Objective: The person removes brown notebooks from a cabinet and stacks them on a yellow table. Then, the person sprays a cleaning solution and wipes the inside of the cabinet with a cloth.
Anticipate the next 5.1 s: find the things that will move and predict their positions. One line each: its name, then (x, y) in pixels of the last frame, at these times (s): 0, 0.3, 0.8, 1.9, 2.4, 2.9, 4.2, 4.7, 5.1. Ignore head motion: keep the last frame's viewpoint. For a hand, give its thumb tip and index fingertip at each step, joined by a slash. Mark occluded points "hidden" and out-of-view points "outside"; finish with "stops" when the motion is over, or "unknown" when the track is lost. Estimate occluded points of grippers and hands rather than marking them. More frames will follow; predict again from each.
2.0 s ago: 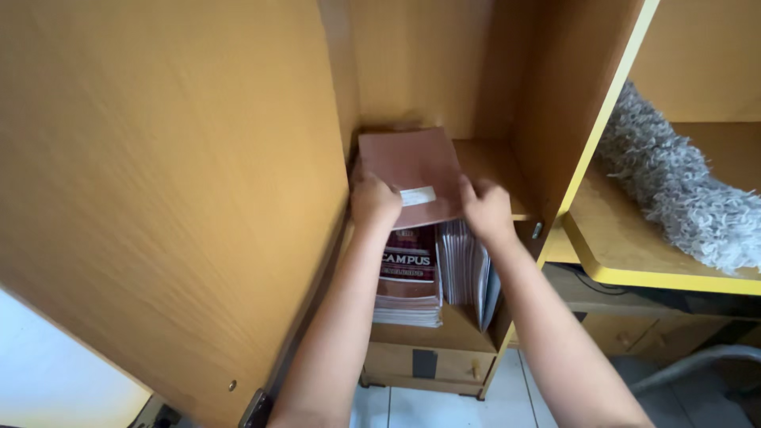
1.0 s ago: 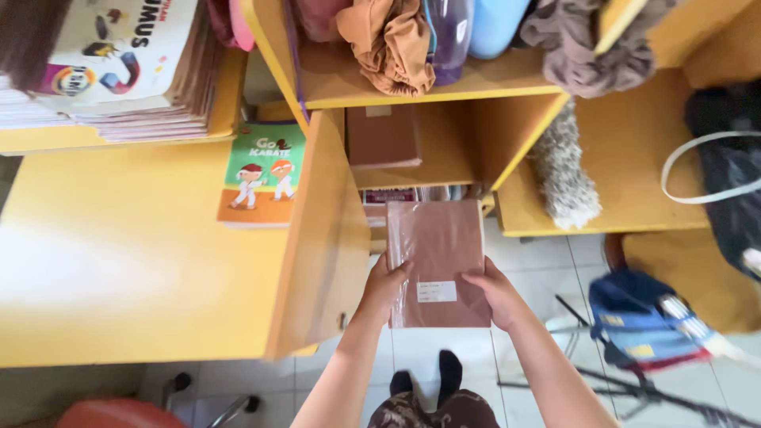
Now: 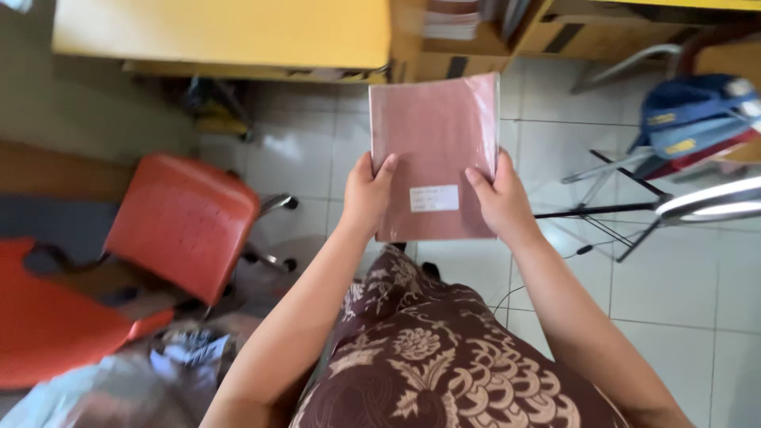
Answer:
brown notebook in glossy plastic cover: (435, 159) (317, 149) (152, 59) outside outside outside outside outside outside
left hand: (393, 159)/(388, 166) (280, 158)/(281, 166) (111, 70)/(116, 77) outside outside outside outside outside outside
right hand: (469, 172)/(482, 146) (353, 154)/(360, 120) (184, 60)/(194, 23) outside outside outside outside outside outside

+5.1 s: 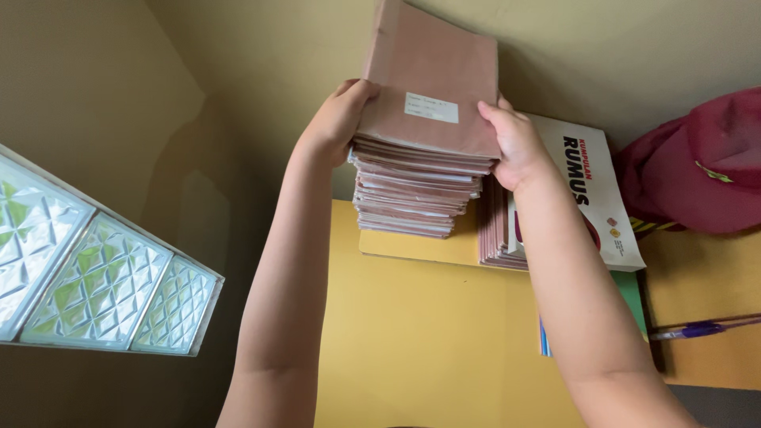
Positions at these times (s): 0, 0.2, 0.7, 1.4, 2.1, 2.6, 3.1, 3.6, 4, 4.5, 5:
brown notebook with lower centre label: hidden hidden hidden hidden hidden hidden (697, 340) (697, 340) (697, 340) (697, 340) (668, 331)
left hand: (372, 84)/(377, 83) (368, 81)/(379, 87) (358, 77)/(377, 90) (367, 81)/(358, 66) (492, 198)/(504, 155) outside outside outside outside (658, 348)/(655, 325) (629, 321)/(639, 310)
right hand: (483, 104)/(474, 89) (481, 100)/(471, 87) (467, 96)/(460, 88) (483, 99)/(471, 82) (552, 176)/(549, 153) outside outside outside outside (675, 345)/(679, 326) (651, 333)/(648, 319)

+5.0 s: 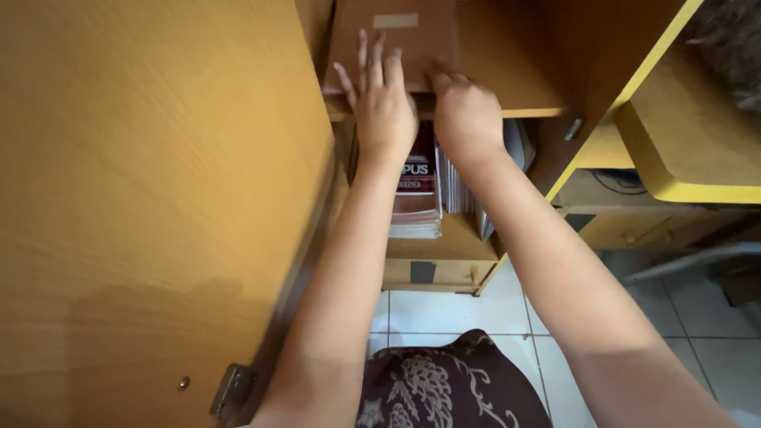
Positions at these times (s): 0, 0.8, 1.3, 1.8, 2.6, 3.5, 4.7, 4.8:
brown notebook with lower centre label: (392, 43) outside hidden hidden hidden hidden hidden hidden
left hand: (395, 84)/(395, 50) (437, 88)/(426, 29) unknown
right hand: (448, 100)/(433, 71) (533, 71)/(514, 60) unknown

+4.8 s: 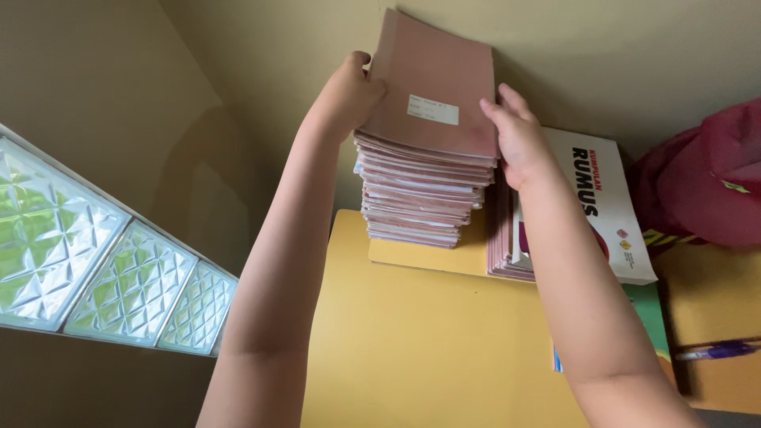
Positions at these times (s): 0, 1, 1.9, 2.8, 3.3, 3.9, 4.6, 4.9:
brown notebook with lower centre label: (434, 87) (430, 88) (500, 128) hidden hidden hidden hidden hidden
left hand: (378, 84)/(363, 55) (379, 120)/(357, 81) (465, 350)/(452, 307) outside outside (689, 382)/(686, 358) (680, 372)/(676, 359) (714, 394)/(684, 371)
right hand: (486, 103)/(496, 85) (486, 124)/(492, 105) (543, 337)/(542, 288) outside outside (710, 380)/(722, 357) (707, 376)/(703, 368) (732, 392)/(731, 387)

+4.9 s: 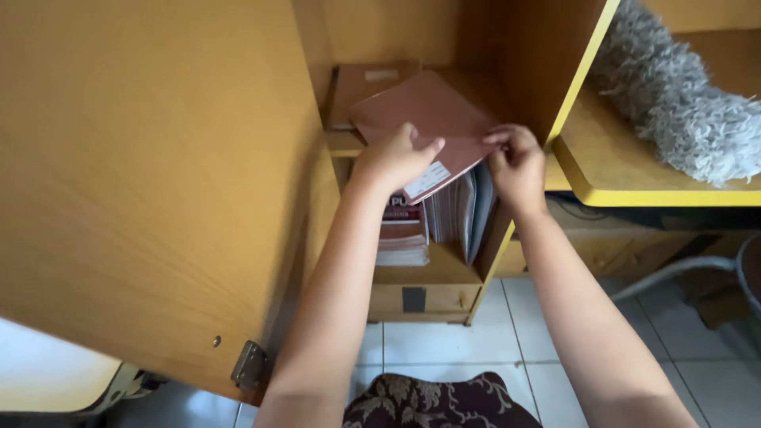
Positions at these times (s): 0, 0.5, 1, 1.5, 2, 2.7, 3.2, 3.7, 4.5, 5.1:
brown notebook with corner label: (426, 128) (449, 80) hidden hidden hidden hidden outside outside outside outside
left hand: (438, 144)/(411, 137) (497, 85)/(494, 20) unknown
right hand: (496, 150)/(488, 140) (544, 70)/(550, 48) unknown

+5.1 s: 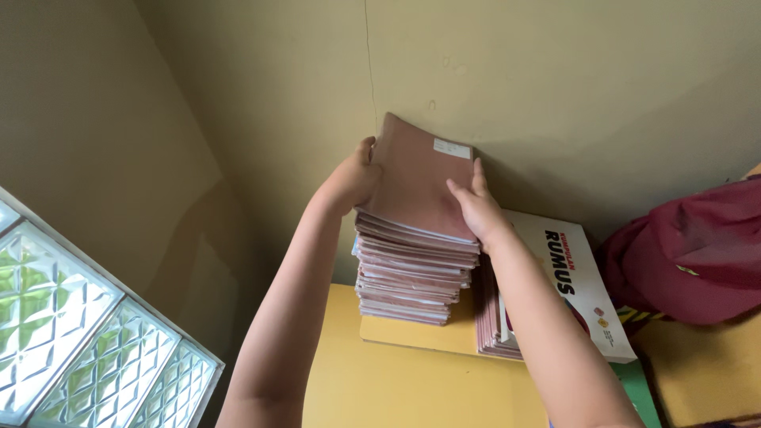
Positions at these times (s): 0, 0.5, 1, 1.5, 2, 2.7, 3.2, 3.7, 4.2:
brown notebook with corner label: (422, 181) (419, 175) (423, 187) (422, 186) (393, 187) (387, 189) (396, 188) (404, 185) (414, 183)
left hand: (373, 171)/(371, 136) (369, 164)/(365, 133) (378, 172)/(364, 141) (377, 186)/(372, 149) (352, 195)/(346, 160) (347, 191)/(345, 167) (352, 187)/(339, 164) (360, 184)/(336, 160) (377, 225)/(362, 183)
right hand: (451, 182)/(482, 161) (454, 176)/(473, 160) (465, 193)/(473, 176) (450, 203)/(465, 178) (427, 207)/(449, 175) (419, 211)/(443, 177) (439, 206)/(455, 185) (453, 203)/(462, 187) (484, 232)/(492, 210)

